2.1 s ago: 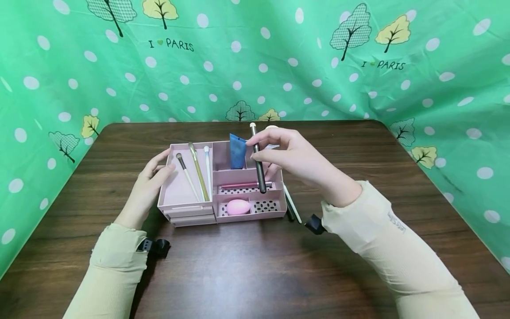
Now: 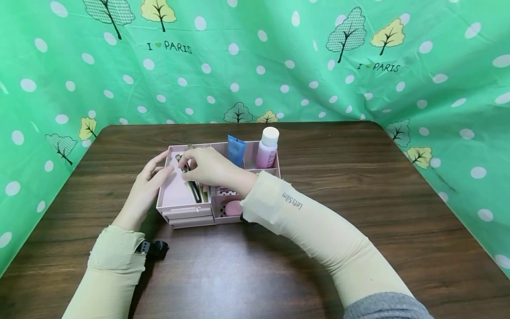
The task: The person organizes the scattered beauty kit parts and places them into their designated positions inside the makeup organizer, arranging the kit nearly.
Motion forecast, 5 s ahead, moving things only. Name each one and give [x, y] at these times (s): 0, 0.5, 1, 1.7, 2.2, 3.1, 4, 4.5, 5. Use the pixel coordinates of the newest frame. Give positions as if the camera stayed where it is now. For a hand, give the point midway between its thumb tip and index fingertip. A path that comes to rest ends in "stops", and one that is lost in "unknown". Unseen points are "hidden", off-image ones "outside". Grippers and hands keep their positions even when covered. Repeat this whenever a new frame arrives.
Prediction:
right hand: [187, 173] [189, 171] [197, 171] [230, 172] [250, 177] [288, 160] [300, 165] [296, 182] [291, 187]

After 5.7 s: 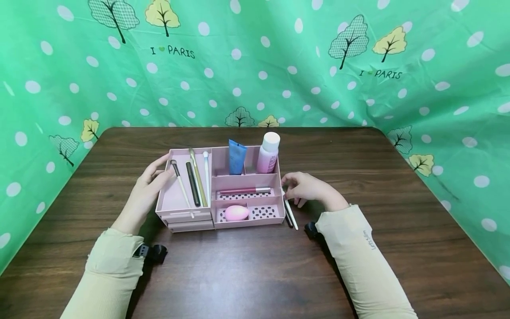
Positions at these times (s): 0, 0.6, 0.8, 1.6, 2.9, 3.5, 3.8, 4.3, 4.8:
white makeup brush: [289, 207] [288, 209] [289, 208] [302, 200] [311, 178] [302, 175] [293, 179] [281, 184] [267, 187]
right hand: [291, 192] [291, 193] [291, 192] [300, 184] [313, 160] [305, 155] [295, 159] [284, 165] [269, 168]

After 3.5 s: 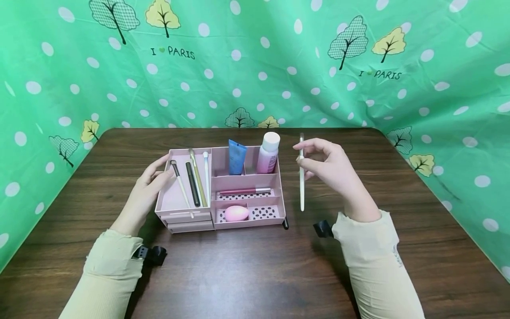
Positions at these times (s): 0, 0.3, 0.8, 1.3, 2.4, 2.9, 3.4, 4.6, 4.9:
white makeup brush: [302, 173] [292, 177] [281, 182] [266, 186] [215, 167] [202, 165] [199, 175] [196, 181] [196, 181]
right hand: [305, 154] [295, 158] [284, 164] [269, 168] [214, 145] [200, 147] [196, 158] [202, 158] [203, 157]

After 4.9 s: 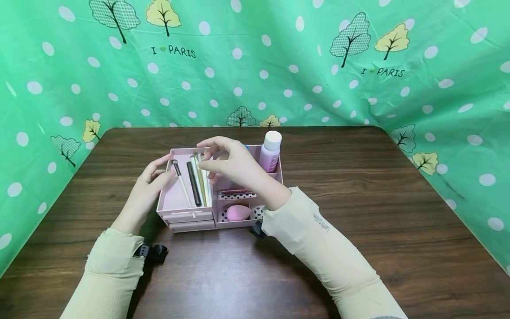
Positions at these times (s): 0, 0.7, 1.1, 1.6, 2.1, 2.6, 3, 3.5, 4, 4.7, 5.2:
right hand: [204, 157] [226, 168] [247, 173] [262, 175] [280, 169] [290, 168] [294, 168] [297, 167] [299, 166] [298, 168] [294, 170]

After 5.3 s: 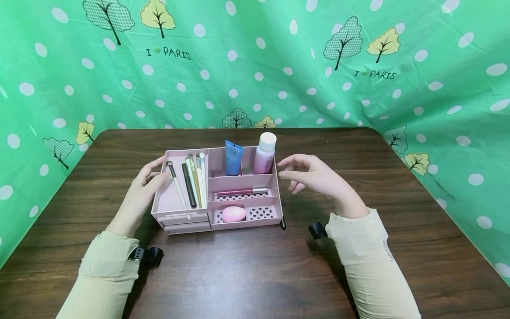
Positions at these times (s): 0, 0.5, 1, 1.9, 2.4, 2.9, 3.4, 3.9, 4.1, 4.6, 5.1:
slim black makeup brush: [283, 221] [283, 221] [283, 221] [283, 221] [283, 221] [283, 221] [283, 221] [283, 221] [282, 217] [286, 213] [291, 213]
right hand: [288, 171] [289, 173] [290, 174] [290, 179] [288, 183] [286, 185] [285, 186] [284, 191] [285, 195] [286, 198] [290, 196]

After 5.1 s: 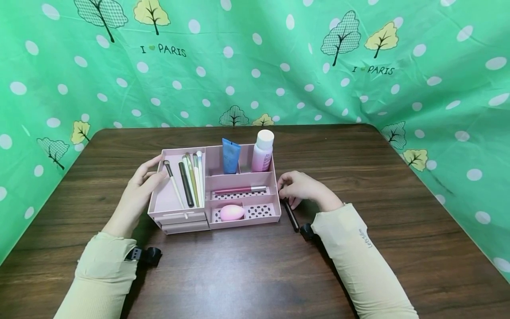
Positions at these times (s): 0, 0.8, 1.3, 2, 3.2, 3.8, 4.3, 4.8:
slim black makeup brush: [289, 211] [293, 198] [290, 189] [287, 181] [276, 185] [274, 188] stops
right hand: [288, 194] [289, 184] [290, 174] [288, 166] [279, 168] [275, 171] stops

